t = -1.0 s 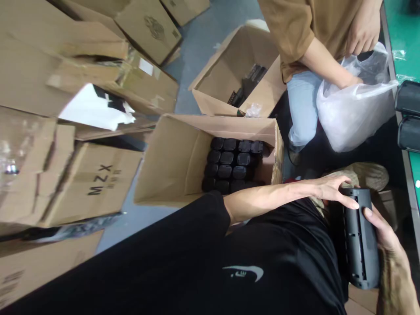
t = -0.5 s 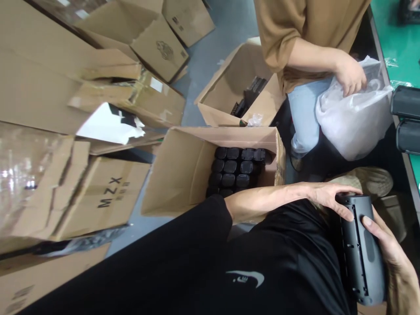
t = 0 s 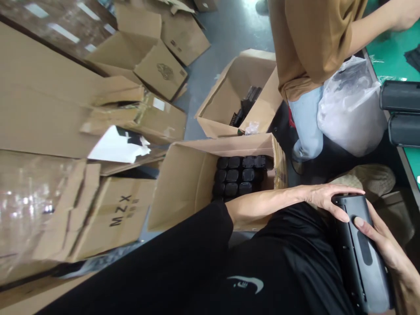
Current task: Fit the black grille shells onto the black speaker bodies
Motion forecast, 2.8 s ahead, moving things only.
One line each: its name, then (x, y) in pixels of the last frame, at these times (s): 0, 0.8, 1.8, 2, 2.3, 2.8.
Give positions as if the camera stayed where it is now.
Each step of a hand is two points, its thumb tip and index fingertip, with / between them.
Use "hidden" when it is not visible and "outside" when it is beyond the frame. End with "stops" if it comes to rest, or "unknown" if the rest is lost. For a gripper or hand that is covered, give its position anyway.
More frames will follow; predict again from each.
black speaker body: (362, 254) (362, 237) (362, 231) (365, 235) (362, 233) (399, 250)
left hand: (347, 226)/(367, 196) (341, 213)/(352, 186) (341, 213)/(350, 184) (339, 216)/(353, 186) (342, 217)/(353, 186) (375, 216)/(384, 178)
right hand: (356, 217)/(355, 196) (363, 261)/(389, 236) (371, 261)/(396, 247) (370, 263)/(399, 251) (370, 255)/(396, 247) (414, 290)/outside

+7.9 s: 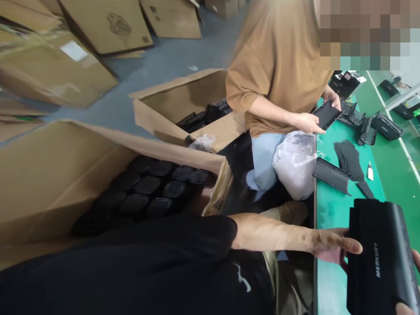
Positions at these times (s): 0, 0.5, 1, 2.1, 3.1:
black speaker body: (387, 258) (383, 265) (394, 257) outside (405, 301)
black curved grille shell: (377, 260) (372, 264) (386, 251) outside hidden
left hand: (359, 256)/(382, 259) (361, 262)/(376, 260) (374, 241)/(382, 226) (383, 245)/(400, 268) (381, 265)/(392, 226)

